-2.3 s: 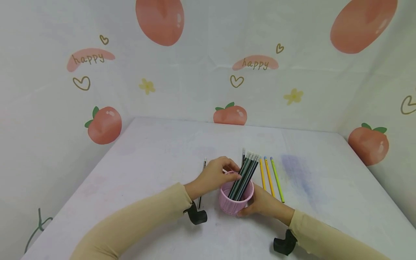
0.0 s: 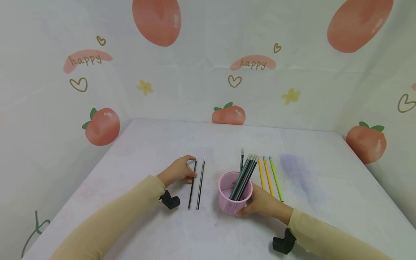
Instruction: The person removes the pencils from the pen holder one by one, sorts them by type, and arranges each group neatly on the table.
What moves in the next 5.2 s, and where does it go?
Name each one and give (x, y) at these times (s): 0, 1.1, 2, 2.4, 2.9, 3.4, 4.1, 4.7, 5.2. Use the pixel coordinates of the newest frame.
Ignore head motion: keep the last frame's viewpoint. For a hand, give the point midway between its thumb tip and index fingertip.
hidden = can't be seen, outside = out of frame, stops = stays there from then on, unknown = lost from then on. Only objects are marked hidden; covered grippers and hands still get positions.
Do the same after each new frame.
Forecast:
black striped pencil: hidden hidden hidden hidden hidden hidden (250, 191) (251, 184) (237, 159)
left hand: (194, 168) (194, 169) (226, 149) (244, 173) (243, 176) (244, 181) (248, 193) (247, 191) (239, 160)

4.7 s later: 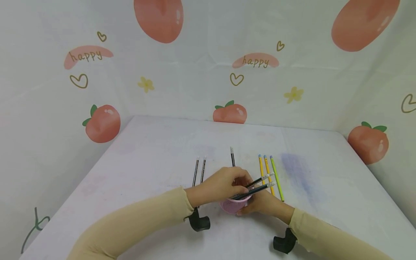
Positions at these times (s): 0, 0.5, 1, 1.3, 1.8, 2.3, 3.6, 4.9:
black striped pencil: (252, 183) (241, 158) hidden (193, 130) (184, 159) (184, 180) (187, 183) (189, 181)
left hand: (248, 191) (241, 159) (198, 111) (184, 114) (182, 142) (183, 163) (186, 168) (191, 147)

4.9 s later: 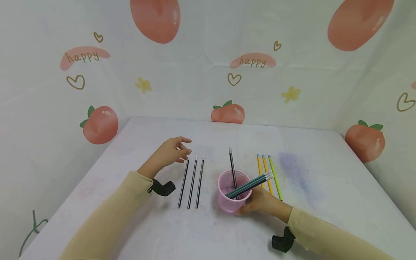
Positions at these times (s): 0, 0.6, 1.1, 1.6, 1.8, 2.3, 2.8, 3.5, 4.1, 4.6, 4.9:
black pencil with silver tip: (233, 173) (233, 173) (234, 173) (231, 166) (226, 154) (196, 129) (185, 151) (176, 180) stops
left hand: (189, 147) (220, 153) (232, 171) (228, 161) (222, 147) (190, 116) (182, 134) (177, 164) stops

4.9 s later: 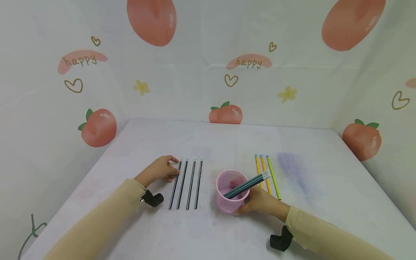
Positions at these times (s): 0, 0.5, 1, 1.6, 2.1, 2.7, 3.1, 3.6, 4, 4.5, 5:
dark navy pencil: hidden (248, 187) (248, 187) (250, 186) (250, 191) (241, 170) (215, 136) (186, 137) (178, 156) (171, 176) (169, 183)
left hand: (176, 167) (205, 144) (243, 181) (247, 191) (247, 197) (242, 171) (214, 130) (181, 119) (177, 137) (172, 158) (171, 167)

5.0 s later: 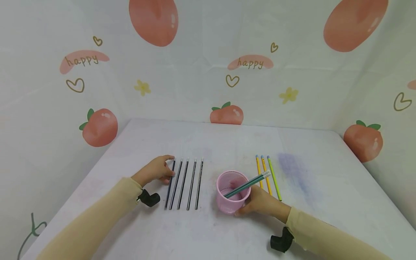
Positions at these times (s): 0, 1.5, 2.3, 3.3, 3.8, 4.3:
teal pencil: (247, 184) (247, 184) (247, 184) (252, 184) (241, 172) (212, 130)
left hand: (171, 167) (173, 153) (235, 165) (250, 188) (244, 167) (210, 121)

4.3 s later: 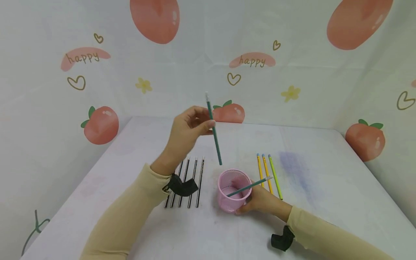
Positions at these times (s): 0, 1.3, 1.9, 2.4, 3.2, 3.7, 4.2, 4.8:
teal pencil: (214, 129) (165, 170) (164, 183) stops
left hand: (211, 120) (165, 149) (167, 165) (168, 166) (167, 165) (178, 141) (224, 152) (250, 184)

